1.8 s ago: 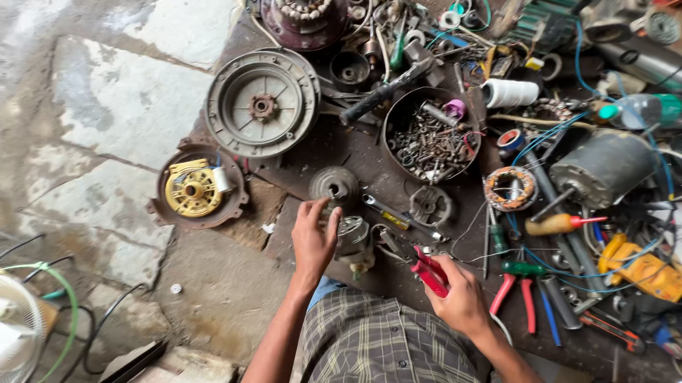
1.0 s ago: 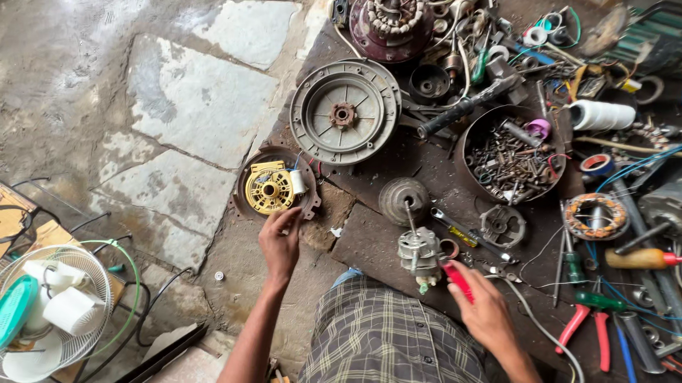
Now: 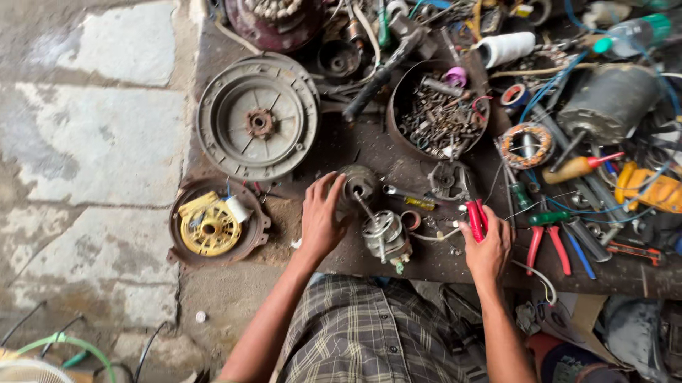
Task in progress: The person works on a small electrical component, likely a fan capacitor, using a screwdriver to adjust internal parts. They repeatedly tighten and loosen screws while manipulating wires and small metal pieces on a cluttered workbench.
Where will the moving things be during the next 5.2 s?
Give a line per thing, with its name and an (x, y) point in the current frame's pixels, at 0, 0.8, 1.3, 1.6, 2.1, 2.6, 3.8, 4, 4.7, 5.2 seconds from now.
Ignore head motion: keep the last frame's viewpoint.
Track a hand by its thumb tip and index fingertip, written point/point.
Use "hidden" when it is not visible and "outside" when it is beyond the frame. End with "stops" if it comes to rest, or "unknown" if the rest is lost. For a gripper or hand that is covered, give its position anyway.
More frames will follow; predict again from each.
small fan motor with cream gearbox and cable: (386, 236) (384, 224) (362, 236) (370, 245) (363, 230) (328, 244) (283, 250) (283, 242) (292, 231) (313, 203)
round stepped metal pulley: (357, 187) (373, 136) (382, 136) (382, 136) (382, 136) (382, 136) (382, 136) (382, 136) (374, 140) (370, 186)
left hand: (353, 217)/(343, 177) (378, 157)/(365, 110) (370, 262)/(363, 203) (394, 265)/(379, 211) (376, 239)/(371, 207) (311, 223)/(356, 204) (278, 213)/(309, 203) (272, 232)/(291, 197) (256, 243)/(291, 194) (297, 220)/(326, 174)
right hand: (460, 224)/(485, 206) (381, 244)/(409, 206) (373, 256)/(366, 232) (382, 267)/(375, 230) (416, 228)/(420, 204) (450, 211)/(454, 197) (379, 168)/(392, 142) (373, 171)/(380, 153) (352, 162)/(382, 132) (353, 196)/(373, 176)

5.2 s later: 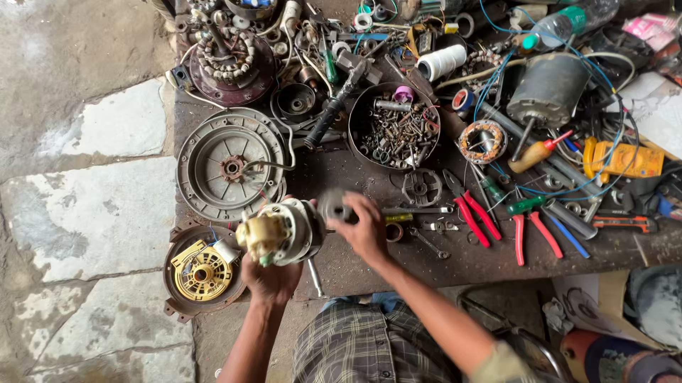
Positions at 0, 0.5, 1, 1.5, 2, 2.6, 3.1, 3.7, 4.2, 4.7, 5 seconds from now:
small fan motor with cream gearbox and cable: (279, 233) (320, 225) (340, 230) (332, 234) (328, 234) (327, 237) (328, 236) (331, 231) stops
round stepped metal pulley: (338, 207) (350, 231) (352, 226) (354, 220) stops
copper-wound stator ring: (482, 140) (482, 140) (482, 140) (482, 140) (482, 140) (566, 153) (553, 184) stops
thin wire piece: hidden hidden hidden hidden hidden hidden hidden (491, 193) (488, 201) (489, 222) (475, 234)
left hand: (257, 250)/(286, 203) (308, 235)/(311, 197) (332, 241)/(323, 208) (326, 244)/(313, 211) (320, 248)/(308, 231) (318, 253)/(304, 238) (319, 255)/(307, 237) (342, 266)/(324, 258) (462, 232)/(462, 222) (464, 253)/(471, 245) (446, 253)/(450, 242)
right hand: (329, 220)/(345, 198) (340, 249)/(350, 217) (344, 252)/(359, 209) (419, 208)/(422, 202) (466, 175)/(479, 150) (542, 174)/(571, 162) (485, 196)/(487, 195) (472, 210)/(478, 214) (489, 210)/(490, 210) (446, 125)/(443, 123) (445, 136)/(441, 113)

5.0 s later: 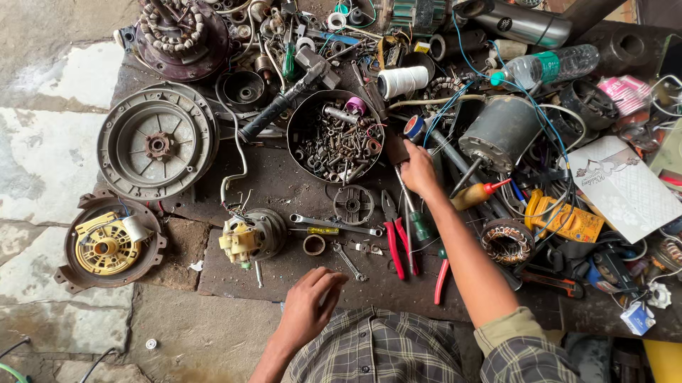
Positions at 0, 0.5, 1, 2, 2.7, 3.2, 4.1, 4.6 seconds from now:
long screwdriver with red-orange handle: (399, 169) (397, 175) (397, 176) (437, 147) (177, 277) (206, 294) (213, 276) hidden
thin wire piece: (373, 277) (383, 286) (368, 278) hidden hidden hidden hidden hidden
left hand: (338, 288)/(345, 278) (351, 289)/(355, 278) (352, 296)/(359, 276) (237, 279)/(237, 261) (212, 269)/(215, 246) (216, 294)/(213, 269) (158, 254)/(96, 222) (269, 255)/(276, 245)
right hand: (404, 162)/(407, 137) (390, 169)/(402, 166) (391, 173)/(404, 167) (505, 119)/(500, 111) (290, 259)/(284, 241) (260, 309)/(255, 274) (247, 296)/(243, 260) (386, 240)/(405, 223)

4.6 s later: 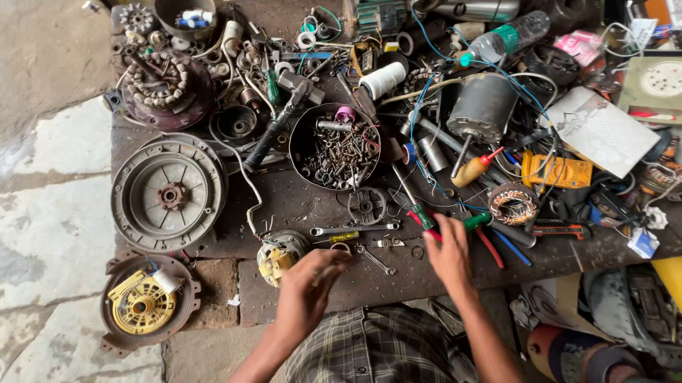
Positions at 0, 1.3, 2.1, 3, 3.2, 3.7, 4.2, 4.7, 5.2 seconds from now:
red-handled combination pliers: (422, 220) (394, 268) (411, 240) (407, 251) stops
long screwdriver with red-orange handle: hidden hidden (368, 259) (352, 261) (339, 277) (332, 279) (348, 202) (289, 215) (288, 218)
left hand: (341, 268)/(345, 257) (362, 282)/(369, 267) (354, 269)/(358, 261) (287, 290)/(309, 266) (295, 298)/(320, 271) (307, 296)/(324, 270) (328, 232)/(332, 203) (308, 240)/(303, 233) (307, 243)/(301, 235)
right hand: (424, 231)/(437, 211) (404, 285)/(395, 271) (412, 258)/(419, 232) (390, 258)/(377, 238) (374, 277)/(352, 261) (359, 281)/(340, 269) (394, 205)/(387, 145) (274, 258)/(242, 220) (269, 257)/(237, 225)

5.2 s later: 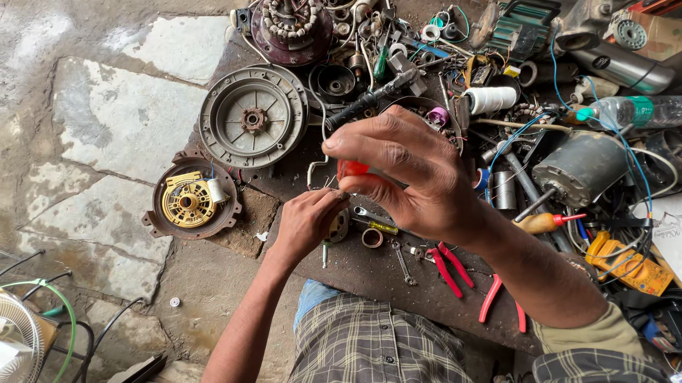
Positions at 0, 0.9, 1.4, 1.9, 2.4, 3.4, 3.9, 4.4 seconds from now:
small fan motor with cream gearbox and cable: (334, 224) (334, 216) (318, 212) (329, 210) (317, 220) (309, 221) (316, 225) (313, 227)
long screwdriver with red-orange handle: (351, 172) (335, 168) (323, 164) (350, 159) (300, 151) (273, 175) (283, 174) (288, 166)
left hand: (345, 207)/(343, 197) (346, 209)/(341, 193) (336, 219)/(329, 216) (336, 217)/(323, 201) (290, 189)/(317, 193) (319, 201)/(332, 205) (328, 206)/(340, 207) (330, 206)/(337, 212)
right hand: (340, 193)/(331, 147) (369, 151)/(362, 166) (329, 156)/(345, 189) (355, 130)/(350, 146) (289, 157)/(312, 147) (337, 168)/(298, 149) (362, 168)/(315, 139) (362, 171)/(318, 137)

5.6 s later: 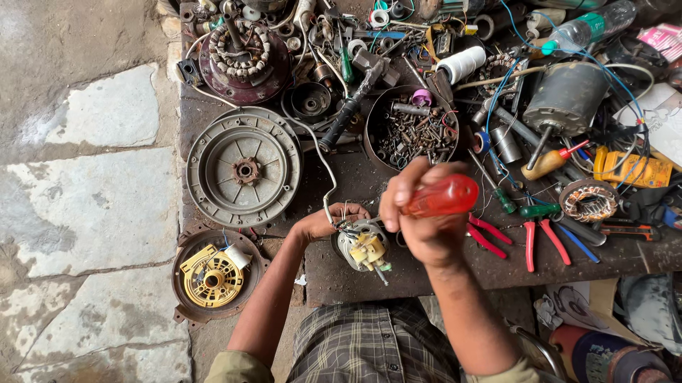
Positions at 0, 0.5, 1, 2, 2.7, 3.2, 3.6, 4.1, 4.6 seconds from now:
long screwdriver with red-orange handle: (410, 206) (396, 217) (414, 206) (412, 209) (438, 186) (388, 192) (378, 199) stops
long thin metal bolt: hidden hidden hidden hidden hidden hidden (357, 222) (378, 245) (355, 261)
left hand: (363, 219)/(370, 223) (361, 220)/(368, 221) (358, 224)/(368, 219) (360, 224)/(368, 220) (358, 213)/(363, 217) (352, 210)/(357, 214) (352, 211)/(357, 214) (304, 249)/(312, 243) (339, 265)/(352, 258)
right hand: (422, 232)/(430, 180) (388, 228)/(389, 218) (409, 216)/(391, 213) (403, 218)/(391, 214) (426, 198)/(406, 199) (392, 205)/(395, 193) (375, 226)/(363, 222) (386, 246)/(383, 236) (360, 267)/(364, 256)

